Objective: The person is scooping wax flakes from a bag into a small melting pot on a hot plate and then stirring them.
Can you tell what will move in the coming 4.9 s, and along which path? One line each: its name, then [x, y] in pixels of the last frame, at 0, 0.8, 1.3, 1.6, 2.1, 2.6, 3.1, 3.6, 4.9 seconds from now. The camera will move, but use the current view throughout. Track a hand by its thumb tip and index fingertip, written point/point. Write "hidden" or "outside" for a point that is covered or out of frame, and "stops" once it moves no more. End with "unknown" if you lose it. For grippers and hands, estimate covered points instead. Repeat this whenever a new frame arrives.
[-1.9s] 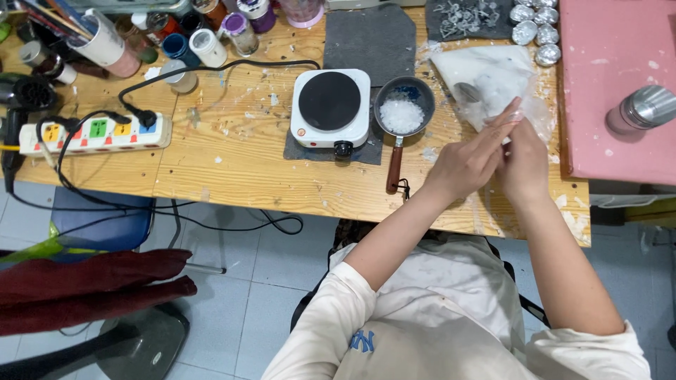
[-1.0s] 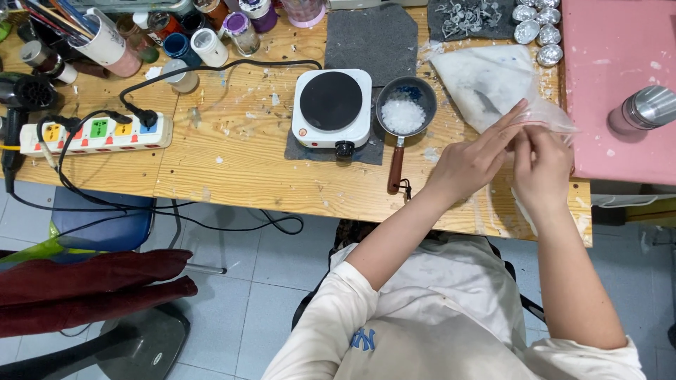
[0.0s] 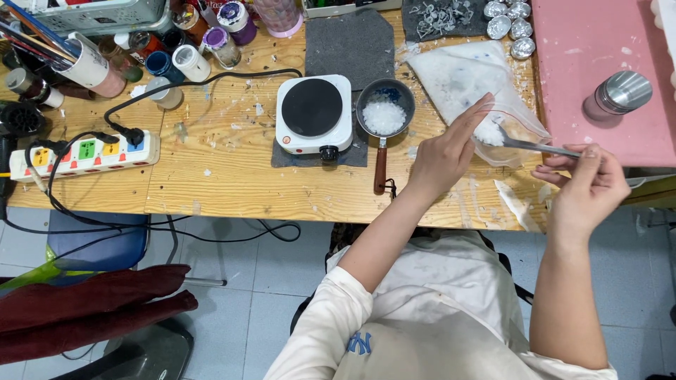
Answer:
metal spoon: [525, 145] [465, 131] [400, 104] [470, 99] [522, 146] [461, 105] [492, 130] [518, 141] [411, 118]
left hand: [468, 138]/[488, 103] [469, 144]/[491, 109] [471, 149]/[462, 136] [471, 145]/[487, 107] [460, 139]/[479, 101] [476, 150]/[499, 122] [468, 144]/[491, 110] [461, 137]/[474, 104] [462, 148]/[461, 104]
right hand: [593, 151]/[566, 153] [544, 116]/[521, 126] [418, 126]/[413, 117] [538, 107]/[521, 111] [578, 164]/[565, 163] [484, 143]/[483, 134] [520, 141]/[505, 139] [583, 148]/[560, 153] [427, 139]/[425, 131]

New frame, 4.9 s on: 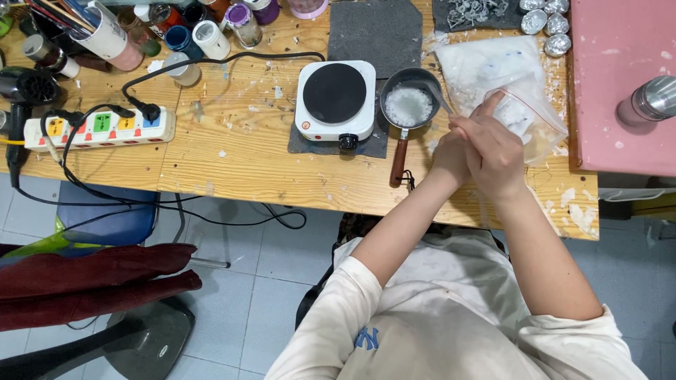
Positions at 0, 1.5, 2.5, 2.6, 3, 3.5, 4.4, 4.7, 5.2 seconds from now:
clear zip bag of wax flakes: [499, 87] [510, 85] [589, 69] [588, 65] [561, 78] [532, 102] [529, 109] stops
metal spoon: [441, 103] [460, 52] stops
left hand: [488, 140]/[493, 93] [507, 143]/[493, 135] [554, 28]/[542, 21] [546, 10]/[534, 12] [546, 14]/[533, 4] [513, 55]/[503, 48] [525, 63]/[498, 48] [521, 64]/[501, 50] [524, 64]/[503, 54]
right hand: [455, 127]/[454, 119] [538, 92]/[542, 52] outside outside [622, 14]/[625, 9] [577, 57]/[578, 51] [560, 62]/[574, 62] [557, 65]/[565, 57] [556, 64]/[566, 61]

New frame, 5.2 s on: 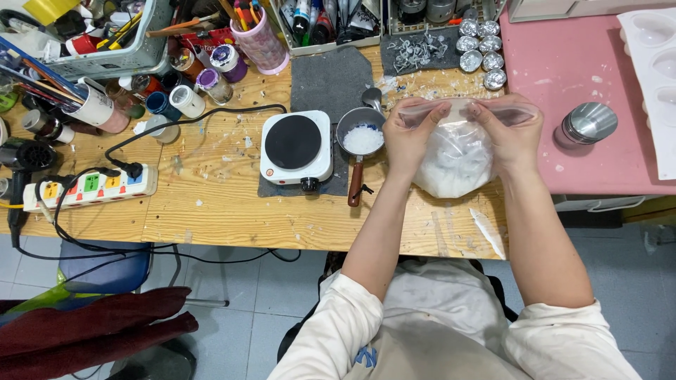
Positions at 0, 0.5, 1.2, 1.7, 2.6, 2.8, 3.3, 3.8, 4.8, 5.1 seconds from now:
clear zip bag of wax flakes: [456, 148] [457, 143] [453, 143] [463, 144] [569, 36] [561, 38] [574, 24] [499, 88] stops
small pot with wooden handle: [361, 134] [361, 134] [361, 134] [361, 134] [361, 134] [361, 134] [361, 134] [361, 134] [286, 133] [276, 147]
left hand: [445, 110]/[429, 101] [431, 102]/[434, 92] [415, 108]/[380, 82] [457, 118]/[439, 94] [565, 2]/outside [541, 9]/[517, 6] [551, 34]/[520, 3] [387, 239]/[367, 215] [278, 204]/[280, 210] [271, 212]/[271, 213]
right hand: [472, 108]/[480, 105] [490, 98]/[491, 91] [457, 141]/[457, 112] [470, 140]/[477, 124] [618, 2]/outside [621, 18]/outside outside [415, 167]/[419, 151] [382, 181]/[395, 167] [379, 176]/[391, 161]

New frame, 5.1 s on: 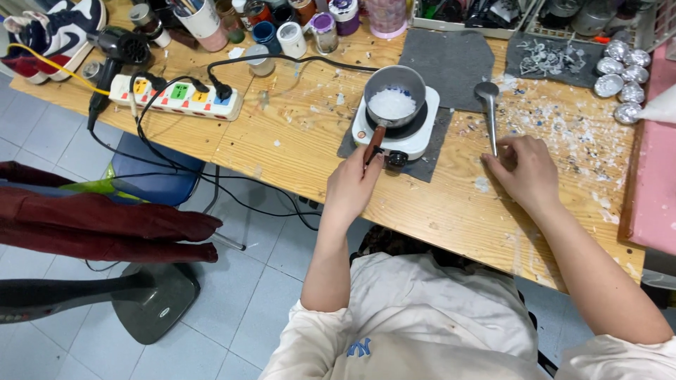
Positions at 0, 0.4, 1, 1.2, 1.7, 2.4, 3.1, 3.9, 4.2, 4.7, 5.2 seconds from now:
metal spoon: [490, 117] [491, 118] [493, 118] [489, 120] [519, 91] [409, 99] [405, 99] [407, 104] [409, 97] [395, 102] [407, 97]
small pot with wooden handle: [394, 97] [403, 100] [408, 107] [406, 107] [399, 104] stops
left hand: [381, 156]/[374, 159] [383, 152]/[377, 159] [372, 144]/[359, 138] [368, 139]/[356, 137] [353, 128]/[336, 126] [354, 128]/[344, 129] [356, 129]/[346, 130] stops
right hand: [483, 159]/[499, 149] [486, 153]/[506, 149] [519, 136]/[519, 128] [519, 134]/[519, 131] [585, 96]/[579, 102] [412, 103]/[417, 99] [409, 102]/[413, 97] [410, 107]/[417, 103] [411, 99]/[420, 97] [402, 111]/[408, 104] [414, 105]/[419, 100]

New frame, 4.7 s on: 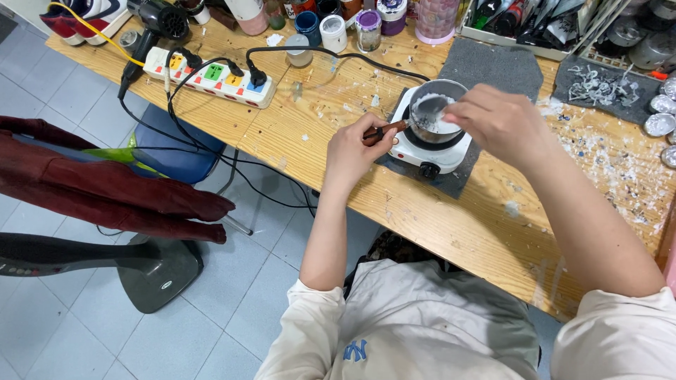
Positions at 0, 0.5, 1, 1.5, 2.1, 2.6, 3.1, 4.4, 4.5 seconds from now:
metal spoon: [439, 109] [454, 106] [454, 112] [458, 111] [448, 113] [451, 111] [440, 106] [454, 109] [458, 105]
right hand: [448, 120]/[454, 114] [462, 115]/[467, 110] [467, 127]/[469, 120] [474, 135]/[466, 124] [459, 132]/[455, 123] [453, 117]/[470, 122] [443, 114]/[452, 109] [467, 130]/[462, 121] [470, 123]/[465, 111]

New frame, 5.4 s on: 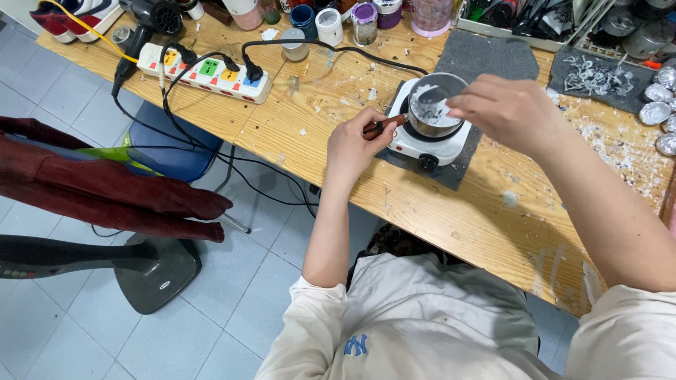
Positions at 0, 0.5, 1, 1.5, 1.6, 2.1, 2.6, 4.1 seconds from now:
metal spoon: [440, 98] [459, 103] [450, 93] [459, 117] [444, 122] [447, 91] [464, 114] [454, 102]
right hand: [453, 119]/[452, 109] [468, 115]/[474, 107] [453, 110]/[456, 100] [466, 124]/[466, 116] [456, 131]/[453, 123] [456, 112]/[456, 101] [472, 118]/[470, 110] [459, 117]/[464, 109]

